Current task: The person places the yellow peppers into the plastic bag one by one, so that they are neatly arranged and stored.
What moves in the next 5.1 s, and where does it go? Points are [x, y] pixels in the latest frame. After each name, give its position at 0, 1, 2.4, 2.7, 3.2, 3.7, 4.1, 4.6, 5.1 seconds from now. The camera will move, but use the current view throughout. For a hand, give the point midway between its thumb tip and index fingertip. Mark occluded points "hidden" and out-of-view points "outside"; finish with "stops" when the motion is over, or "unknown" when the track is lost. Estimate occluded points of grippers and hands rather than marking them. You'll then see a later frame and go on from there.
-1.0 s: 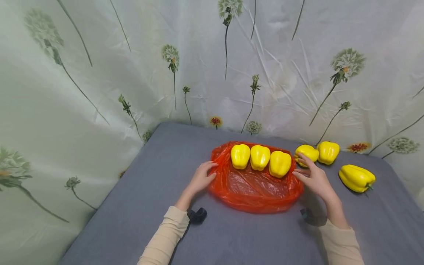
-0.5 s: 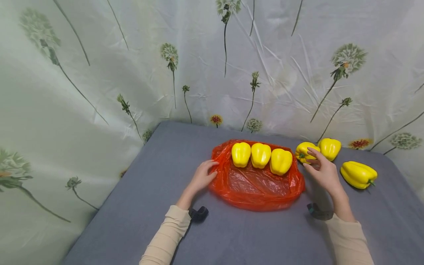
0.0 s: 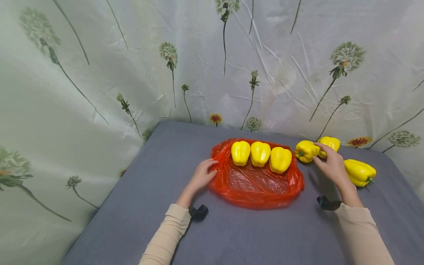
yellow bell pepper: [307, 152] [306, 152] [310, 158] [310, 159] [311, 161] [309, 164] [305, 165] [296, 166] [286, 169]
right hand: [314, 151] [305, 152] [310, 153] [314, 154] [317, 157] [316, 161] [312, 161] [302, 161] [291, 164]

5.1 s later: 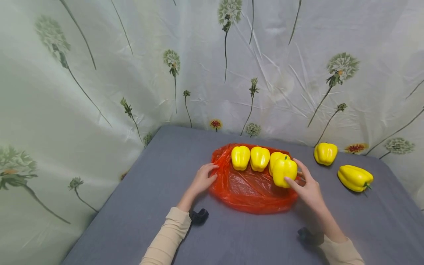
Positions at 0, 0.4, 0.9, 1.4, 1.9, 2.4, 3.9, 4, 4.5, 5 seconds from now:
yellow bell pepper: [285, 172] [276, 175] [268, 176] [260, 178] [248, 180] [243, 180] [238, 181] stops
right hand: [290, 168] [281, 170] [272, 171] [264, 173] [251, 176] [245, 176] [244, 180] [246, 181] [259, 178] [274, 169]

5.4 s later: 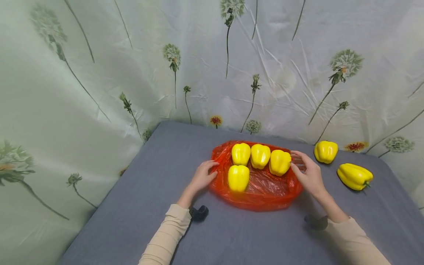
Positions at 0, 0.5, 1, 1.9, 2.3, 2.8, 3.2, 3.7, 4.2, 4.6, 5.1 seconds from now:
yellow bell pepper: [326, 152] [326, 152] [326, 152] [326, 152] [325, 151] [325, 151] [322, 150] [324, 154] [323, 156] [320, 158] [317, 161]
right hand: [291, 158] [306, 149] [327, 141] [336, 143] [333, 145] [334, 146] [327, 144] [327, 149] [328, 152] [326, 155] [323, 157]

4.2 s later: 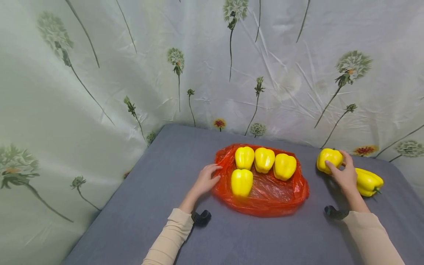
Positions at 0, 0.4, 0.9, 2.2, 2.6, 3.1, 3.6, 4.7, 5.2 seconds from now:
yellow bell pepper: [329, 160] [326, 163] [323, 165] [298, 179] [287, 184] [275, 187] [265, 188] stops
right hand: [335, 156] [332, 159] [329, 162] [304, 175] [293, 179] [279, 184] [267, 184] [282, 181] [308, 180]

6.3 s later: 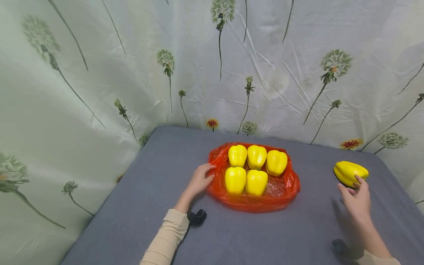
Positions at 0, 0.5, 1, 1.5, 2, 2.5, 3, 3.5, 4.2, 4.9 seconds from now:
long yellow bell pepper: [350, 173] [350, 173] [351, 172] [348, 167] [345, 161] [344, 156] [345, 156] [344, 156] [339, 158] [323, 163]
right hand: [351, 180] [361, 182] [357, 178] [361, 171] [360, 163] [353, 155] [353, 154] [353, 155] [348, 155] [330, 161]

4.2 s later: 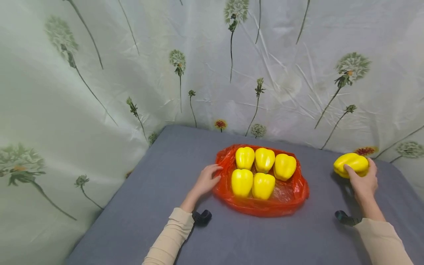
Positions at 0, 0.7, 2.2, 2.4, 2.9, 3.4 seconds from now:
long yellow bell pepper: [351, 165] [333, 169] [289, 182] [288, 183] [285, 184] [284, 182]
right hand: [361, 162] [341, 168] [293, 179] stops

